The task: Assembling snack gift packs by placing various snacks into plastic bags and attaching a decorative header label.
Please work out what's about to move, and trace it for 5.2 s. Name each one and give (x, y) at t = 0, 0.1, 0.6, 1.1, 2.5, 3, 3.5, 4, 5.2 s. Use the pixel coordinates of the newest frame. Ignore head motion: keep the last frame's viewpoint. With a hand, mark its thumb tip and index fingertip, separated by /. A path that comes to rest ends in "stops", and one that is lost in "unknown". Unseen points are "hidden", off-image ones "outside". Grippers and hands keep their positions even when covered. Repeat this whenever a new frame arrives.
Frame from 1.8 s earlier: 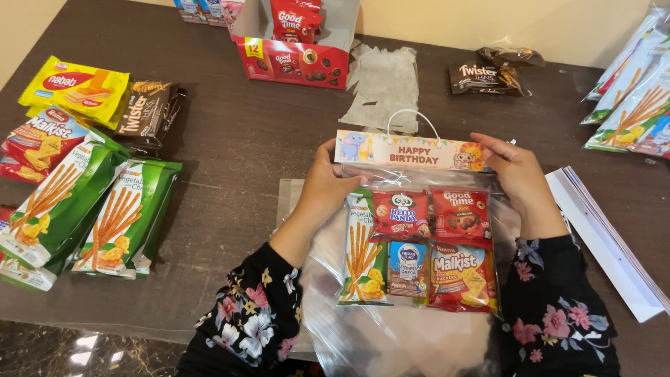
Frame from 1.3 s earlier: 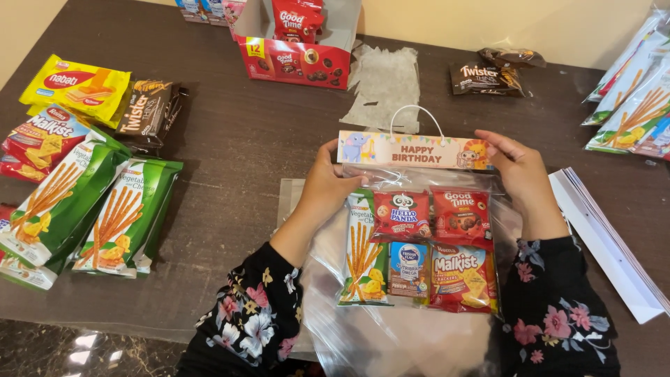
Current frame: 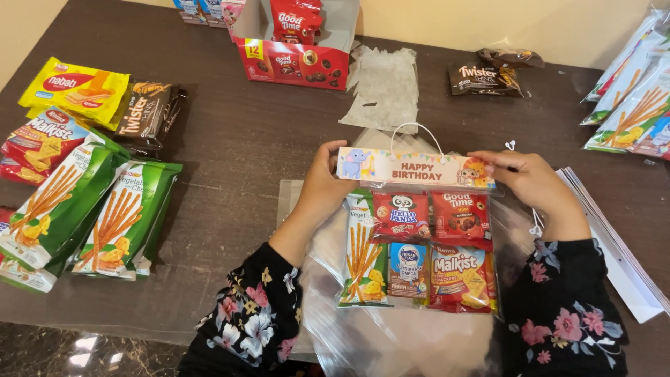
left hand: (366, 183)/(348, 145) (362, 182)/(351, 148) (365, 188)/(358, 152) (364, 189)/(356, 156) (362, 187)/(370, 164) (361, 185)/(367, 154) (359, 181)/(371, 164) (351, 174)/(371, 168) (413, 181)/(435, 164)
right hand: (485, 167)/(472, 156) (490, 171)/(476, 159) (490, 197)/(474, 161) (480, 193)/(468, 160) (475, 177)/(473, 158) (469, 182)/(472, 142) (484, 173)/(474, 156) (491, 190)/(472, 179) (463, 184)/(457, 152)

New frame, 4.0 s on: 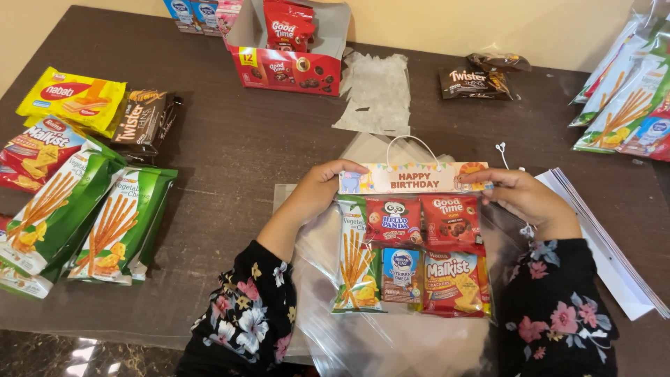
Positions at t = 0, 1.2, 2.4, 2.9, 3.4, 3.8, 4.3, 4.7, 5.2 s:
left hand: (346, 178)/(365, 172) (406, 185)/(427, 167) (430, 174)/(437, 162) (435, 182)/(436, 161) (437, 184)/(436, 161) (429, 192)/(436, 163) (425, 189)/(438, 159) (329, 175)/(319, 156) (332, 182)/(331, 163)
right hand: (485, 192)/(466, 181) (457, 187)/(450, 155) (481, 189)/(474, 176) (472, 192)/(468, 175) (470, 179)/(469, 174) (469, 175)/(468, 183) (459, 186)/(458, 177) (459, 186)/(459, 173) (459, 186)/(454, 158)

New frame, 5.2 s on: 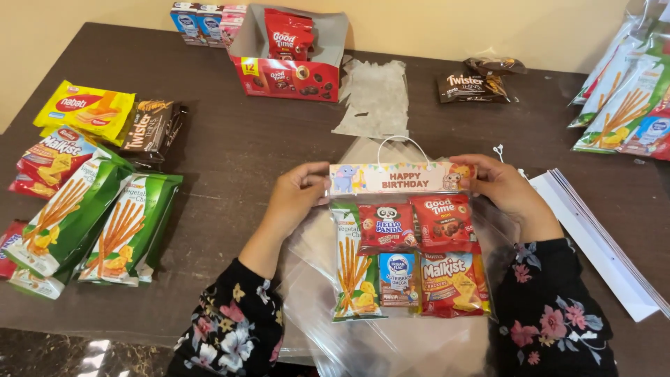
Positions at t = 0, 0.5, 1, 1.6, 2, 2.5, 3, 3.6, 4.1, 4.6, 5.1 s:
Happy Birthday header label with loop handle: (401, 178) (401, 179) (401, 181) (397, 180) (398, 179) (405, 174) (415, 182) (438, 179) outside outside outside
clear bag filled with snacks: (408, 252) (407, 251) (407, 251) (406, 251) (406, 250) (407, 253) (410, 258) (434, 253) (608, 192) outside outside
left hand: (330, 184)/(329, 165) (334, 177)/(342, 166) (335, 174)/(339, 176) (350, 186)/(348, 180) (349, 188)/(345, 181) (353, 187)/(351, 184) (362, 196)/(362, 189) (378, 192)/(373, 186) (548, 120)/(546, 117) outside outside
right hand: (455, 187)/(449, 159) (455, 185)/(452, 158) (449, 190)/(446, 161) (455, 185)/(445, 157) (454, 183)/(449, 153) (470, 178)/(471, 163) (491, 183)/(488, 159) (485, 297)/(468, 244) (606, 250)/(607, 207) outside outside

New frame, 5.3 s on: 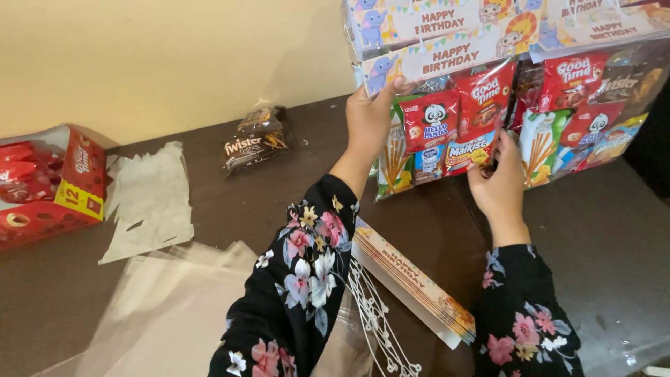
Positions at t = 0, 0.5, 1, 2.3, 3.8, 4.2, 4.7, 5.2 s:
Happy Birthday header label with loop handle: (450, 55) (448, 61) (454, 62) (416, 74) stops
clear bag filled with snacks: (443, 131) (444, 137) (451, 140) (412, 159) stops
left hand: (406, 77)/(404, 77) (405, 80)/(381, 80) (435, 106)/(444, 64) outside/(217, 374) outside/(121, 366) (114, 343)/(88, 317) (106, 347)/(74, 321) (60, 345)/(44, 328)
right hand: (466, 166)/(500, 128) (396, 198)/(469, 132) (397, 189)/(473, 141) (462, 226)/(455, 216) outside/(198, 375) (243, 316)/(260, 282) (272, 296)/(271, 282) (258, 291)/(257, 284)

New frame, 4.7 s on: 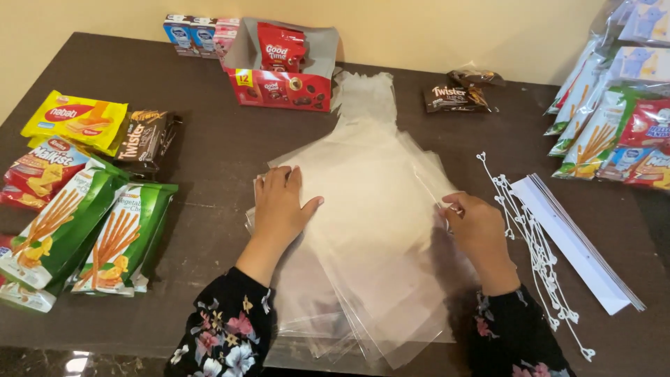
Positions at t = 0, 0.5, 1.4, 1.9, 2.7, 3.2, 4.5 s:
empty clear plastic bag: (372, 236) (373, 238) (366, 253) (365, 251) (315, 254) (345, 272) (358, 270)
left hand: (318, 199)/(297, 171) (298, 181)/(294, 164) (301, 177)/(293, 172) (295, 175)/(296, 172) (258, 275)/(257, 270) (397, 322)/(403, 328) (364, 311)/(357, 264)
right hand: (445, 212)/(445, 201) (451, 199)/(449, 194) (447, 200)/(439, 194) (448, 203)/(447, 188) (440, 215)/(435, 203) (400, 257)/(405, 214) (414, 277)/(407, 218)

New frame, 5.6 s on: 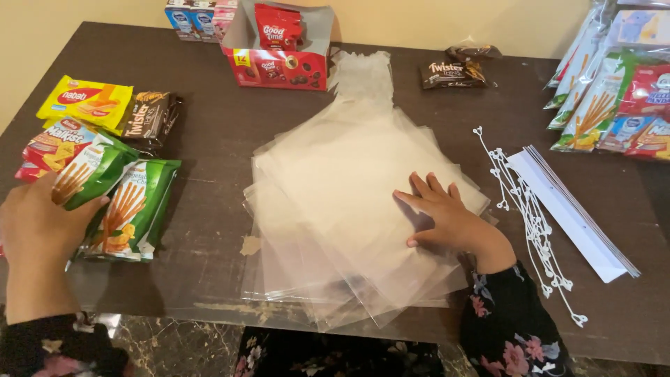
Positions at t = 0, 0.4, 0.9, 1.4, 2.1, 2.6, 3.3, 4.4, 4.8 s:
green vegetable cheese stick packet: (80, 183) (91, 169) (354, 164) (388, 175) (396, 181) (387, 179) (389, 192) (356, 204) (379, 231)
left hand: (104, 198)/(50, 173) (116, 192)/(68, 163) (348, 188)/(349, 149) (363, 185)/(339, 143) (355, 181)/(359, 175) (334, 167)/(342, 178) (340, 166)/(353, 167) (324, 169)/(360, 169) (363, 192)/(384, 187)
right hand: (405, 242)/(394, 192) (408, 241)/(395, 192) (420, 183)/(415, 170) (419, 173)/(418, 171) (454, 157)/(429, 176) (441, 168)/(438, 196) (454, 160)/(426, 170) (398, 207)/(390, 217) (396, 211)/(396, 198)

